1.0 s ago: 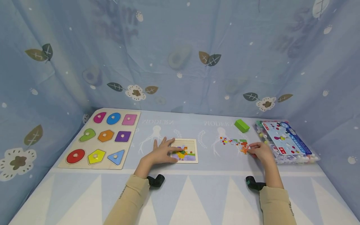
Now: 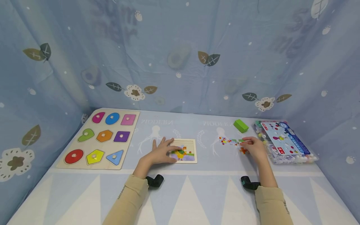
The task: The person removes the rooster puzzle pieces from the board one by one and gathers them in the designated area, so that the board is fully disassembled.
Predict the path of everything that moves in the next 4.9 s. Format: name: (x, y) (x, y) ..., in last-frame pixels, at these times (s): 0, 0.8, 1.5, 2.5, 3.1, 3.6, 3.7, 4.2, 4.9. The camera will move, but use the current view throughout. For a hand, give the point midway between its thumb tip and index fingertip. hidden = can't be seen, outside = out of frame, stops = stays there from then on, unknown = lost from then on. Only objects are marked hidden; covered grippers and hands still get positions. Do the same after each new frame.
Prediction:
green and yellow puzzle piece: (182, 152) (182, 152) (182, 152) (182, 151) (188, 150) (202, 150) (205, 150) (224, 148) (235, 152)
right hand: (241, 141) (209, 140) (187, 145) (182, 147) (187, 145) (201, 145) (205, 144) (224, 143) (234, 147)

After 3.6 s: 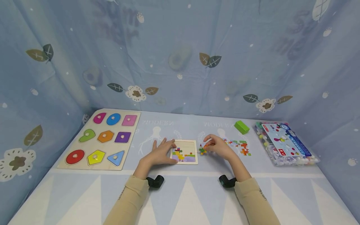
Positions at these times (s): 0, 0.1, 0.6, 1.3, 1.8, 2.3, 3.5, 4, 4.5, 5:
green and yellow puzzle piece: (202, 151) (206, 151) (225, 150) (236, 153) stops
right hand: (202, 146) (206, 145) (225, 144) (235, 148) (236, 147) (232, 143) (183, 146) (178, 151) stops

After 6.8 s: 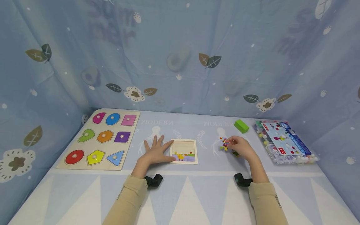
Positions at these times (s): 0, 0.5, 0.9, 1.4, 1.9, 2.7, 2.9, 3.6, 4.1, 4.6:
lavender and green puzzle piece: (191, 158) (191, 158) (191, 158) (191, 158) (191, 158) (194, 157) (200, 156) (228, 157) (248, 162) (249, 161)
right hand: (225, 144) (227, 150) (221, 145) (197, 153) (190, 158) (194, 154) (199, 153) (228, 153) (246, 159) (249, 158)

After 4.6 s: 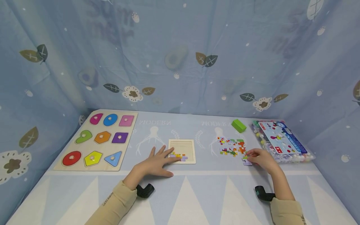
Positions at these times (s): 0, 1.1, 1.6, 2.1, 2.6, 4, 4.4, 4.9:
yellow and lavender puzzle piece: (182, 157) (182, 157) (182, 157) (181, 157) (191, 153) (235, 159) stops
left hand: (175, 167) (169, 163) (168, 163) stops
right hand: (246, 158) (194, 150) (182, 158) (182, 157) (193, 152) (236, 158) (236, 159) (232, 152)

